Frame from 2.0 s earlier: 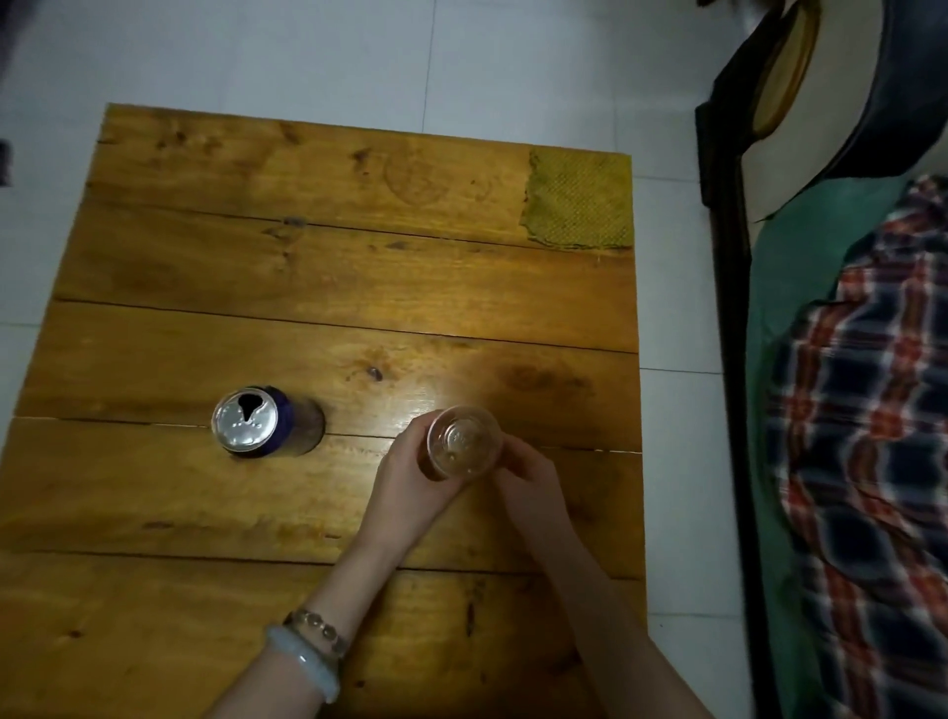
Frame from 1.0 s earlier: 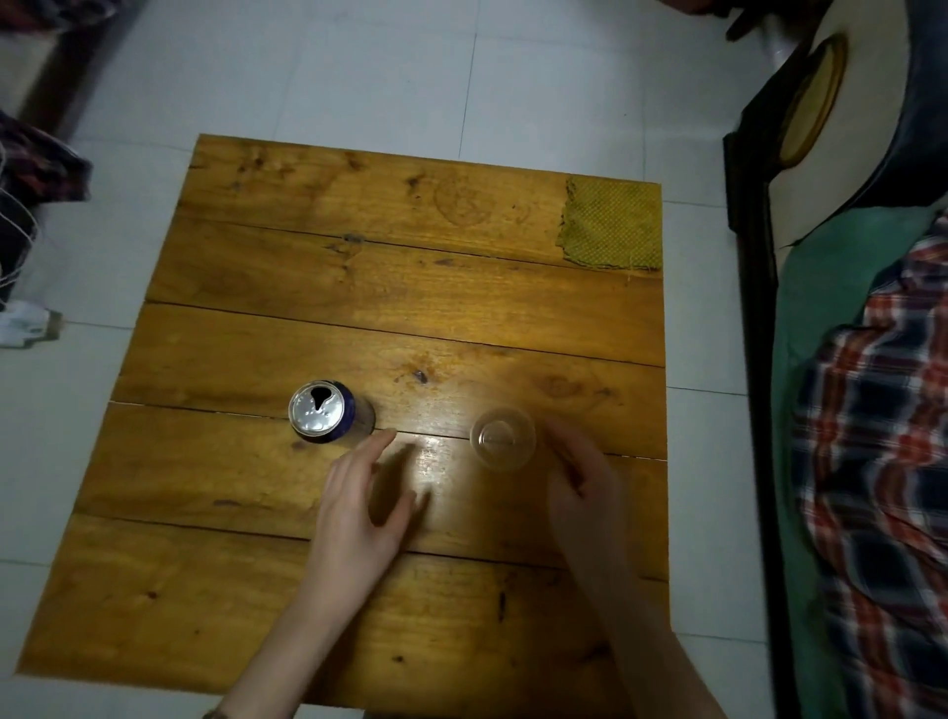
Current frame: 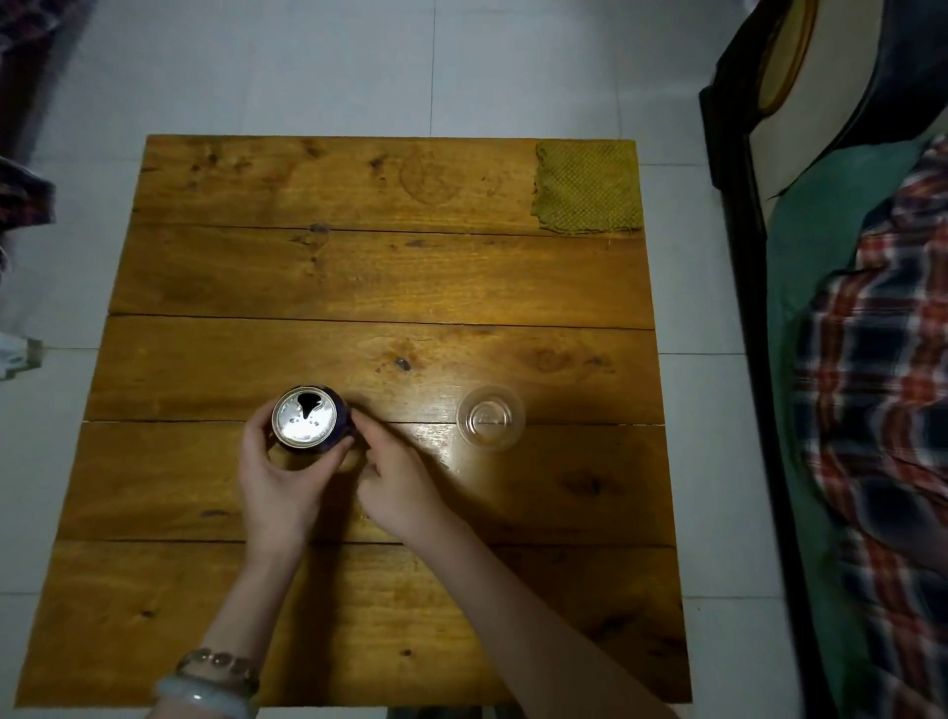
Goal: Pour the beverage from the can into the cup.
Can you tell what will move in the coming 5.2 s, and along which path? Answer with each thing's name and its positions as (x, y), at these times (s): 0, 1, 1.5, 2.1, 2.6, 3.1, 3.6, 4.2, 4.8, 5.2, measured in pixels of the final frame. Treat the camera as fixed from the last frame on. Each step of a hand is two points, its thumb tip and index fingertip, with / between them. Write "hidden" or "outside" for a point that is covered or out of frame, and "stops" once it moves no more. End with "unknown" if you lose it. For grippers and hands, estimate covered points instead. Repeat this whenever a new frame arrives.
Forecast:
blue Pepsi can: (314, 421) (457, 477) (592, 447) (549, 423) stops
left hand: (351, 442)/(288, 398) (516, 532)/(427, 456) (613, 495)/(566, 433) (523, 470)/(532, 431) (526, 511)/(525, 437) (534, 508)/(532, 439) (546, 516)/(542, 440) stops
right hand: (368, 473)/(352, 411) (408, 528)/(449, 434) (562, 483)/(586, 412) (528, 467)/(536, 401) (529, 466)/(537, 400) (545, 467)/(540, 398) (556, 467)/(545, 393) (552, 465)/(541, 389) stops

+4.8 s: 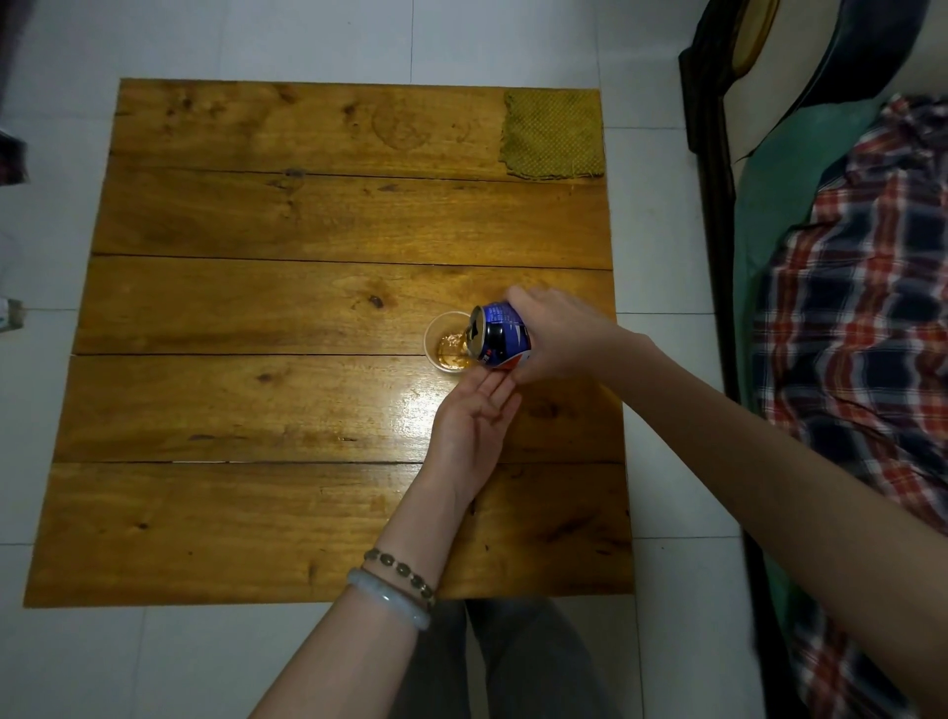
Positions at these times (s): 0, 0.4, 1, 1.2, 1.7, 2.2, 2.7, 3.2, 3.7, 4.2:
right hand: (506, 377)/(500, 311) (508, 378)/(499, 310) (499, 378)/(491, 298) (498, 379)/(490, 299) (504, 381)/(494, 301) (508, 377)/(499, 297) (508, 376)/(497, 297) (508, 375)/(496, 297) (504, 377)/(490, 296) (501, 377)/(486, 295)

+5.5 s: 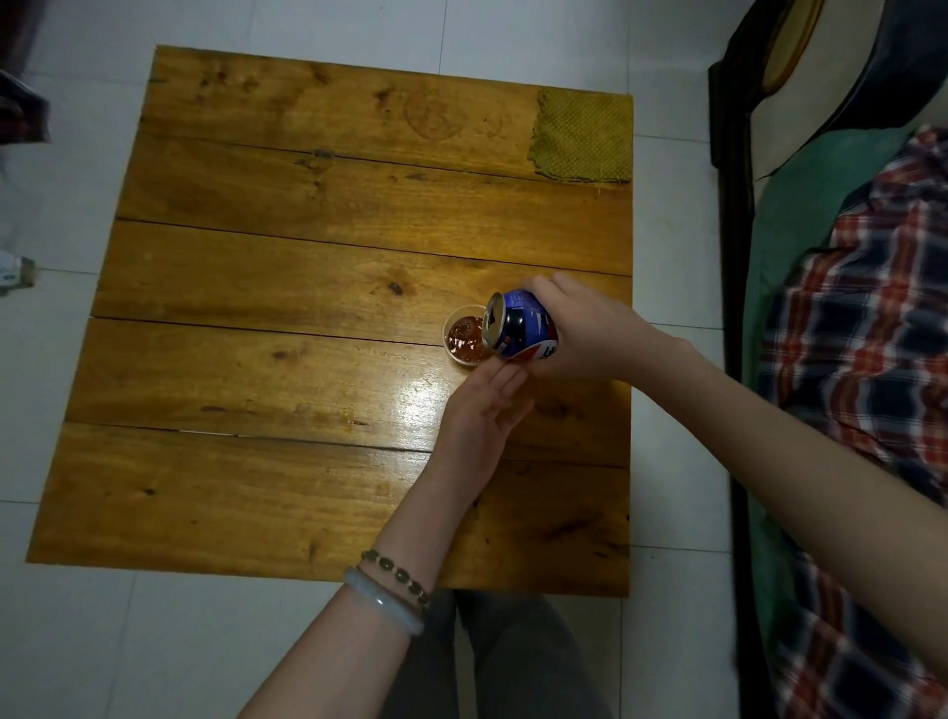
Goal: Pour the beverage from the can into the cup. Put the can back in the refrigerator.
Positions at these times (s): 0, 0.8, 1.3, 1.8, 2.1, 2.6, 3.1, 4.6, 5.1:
blue Pepsi can: (523, 325) (338, 292) (355, 322) (356, 326) (358, 324) (295, 326) outside hidden hidden
left hand: (506, 397)/(517, 346) (274, 342)/(295, 295) (314, 353)/(323, 318) (349, 353)/(328, 316) (377, 355)/(336, 306) (331, 356)/(275, 305) outside unknown
right hand: (517, 368)/(511, 290) (309, 334)/(338, 251) (334, 352)/(349, 300) (358, 360)/(361, 304) (397, 365)/(378, 309) (372, 358)/(353, 334) (74, 302)/(47, 357) unknown

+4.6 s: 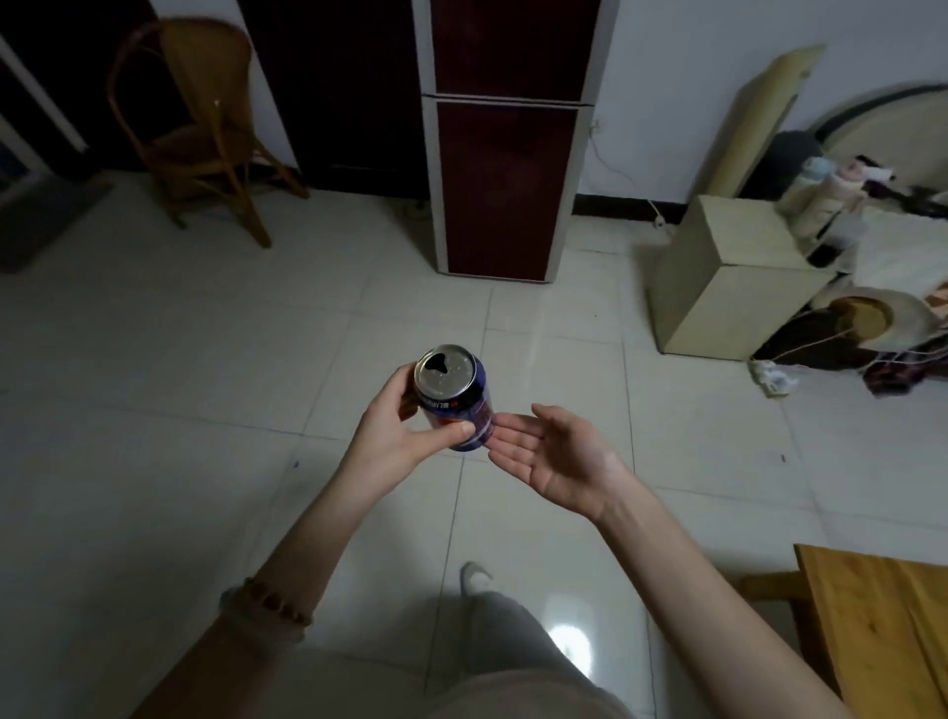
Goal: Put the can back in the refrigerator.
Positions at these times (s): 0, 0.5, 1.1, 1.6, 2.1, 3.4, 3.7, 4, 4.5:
blue Pepsi can: (453, 397) (352, 258) (292, 152) (260, 75) (297, 45) outside outside outside outside
dark red upper refrigerator door: (512, 45) (512, 45) (512, 45) (512, 45) (512, 45) (512, 45) (512, 45) (512, 45) outside
left hand: (474, 432)/(448, 373) (367, 277)/(348, 243) (303, 166)/(292, 145) (264, 87)/(263, 70) (298, 55)/(300, 42) outside outside outside outside
right hand: (525, 412)/(489, 423) (415, 274)/(387, 292) (348, 176)/(329, 188) (302, 99)/(289, 106) (330, 66)/(321, 75) outside outside outside outside

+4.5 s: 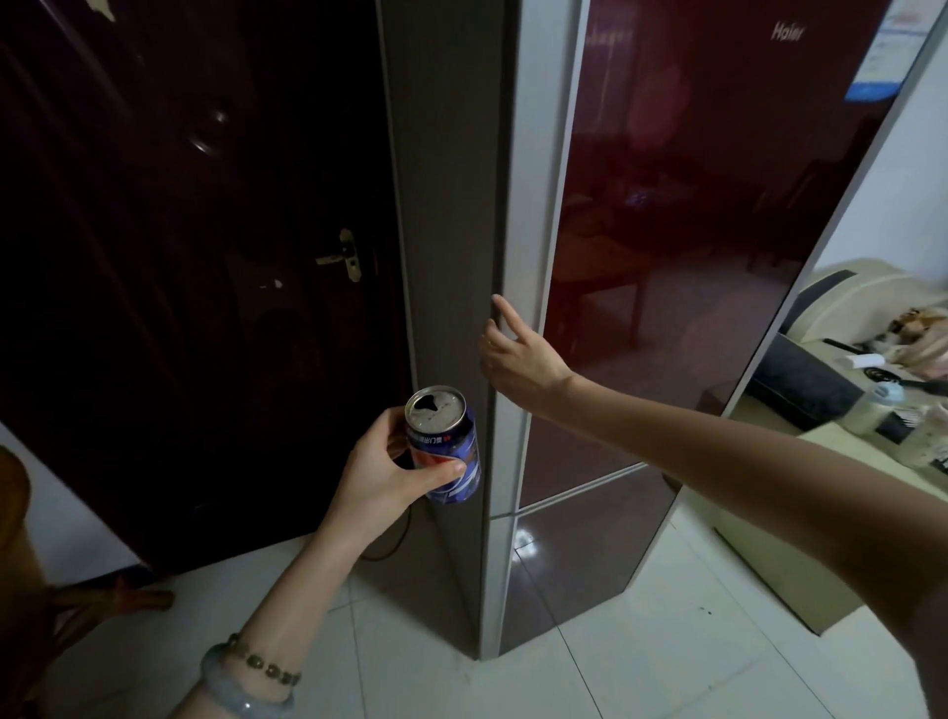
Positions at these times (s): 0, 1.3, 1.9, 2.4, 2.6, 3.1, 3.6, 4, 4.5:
blue Pepsi can: (443, 445) (735, 554) outside outside outside outside outside outside outside
dark red upper refrigerator door: (681, 237) outside outside outside outside outside outside outside outside
left hand: (464, 473)/(437, 419) (743, 605)/(752, 520) outside outside outside outside outside outside outside
right hand: (509, 360)/(504, 348) (946, 649)/outside outside outside outside outside outside outside outside

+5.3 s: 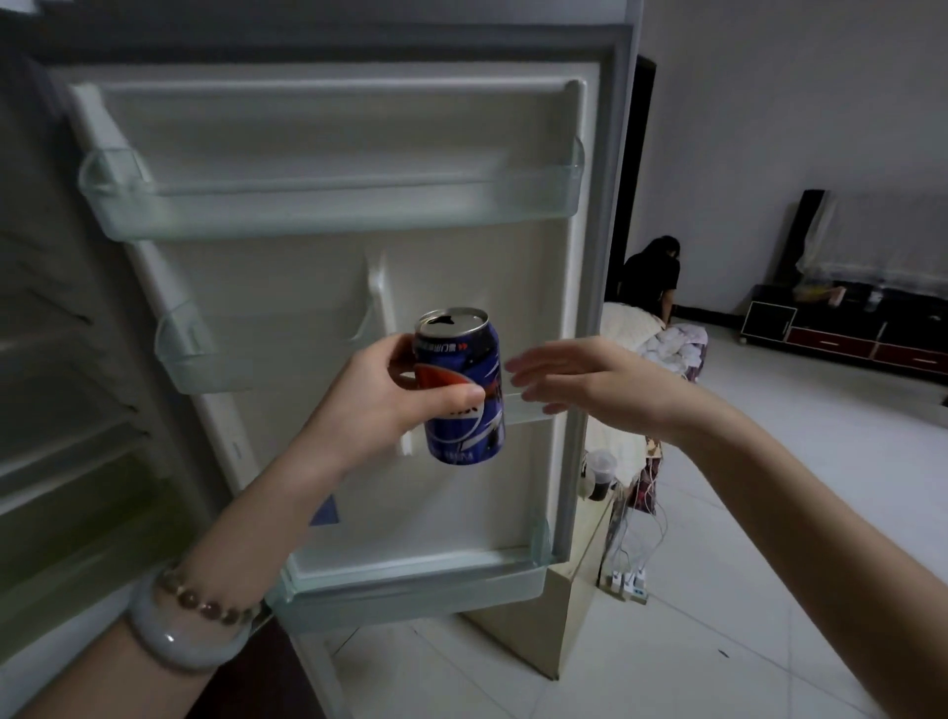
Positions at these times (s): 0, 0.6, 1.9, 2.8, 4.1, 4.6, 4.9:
blue Pepsi can: (459, 385) (474, 333) (481, 357) (481, 357) hidden hidden hidden
dark red upper refrigerator door: (370, 326) (370, 326) (390, 330) (375, 449) hidden outside outside
left hand: (485, 406)/(460, 355) (493, 345)/(464, 308) (573, 425)/(565, 362) (532, 560)/(526, 497) unknown
right hand: (526, 387)/(497, 369) (518, 362)/(487, 329) (636, 437)/(608, 378) (711, 571)/(682, 490) outside outside outside

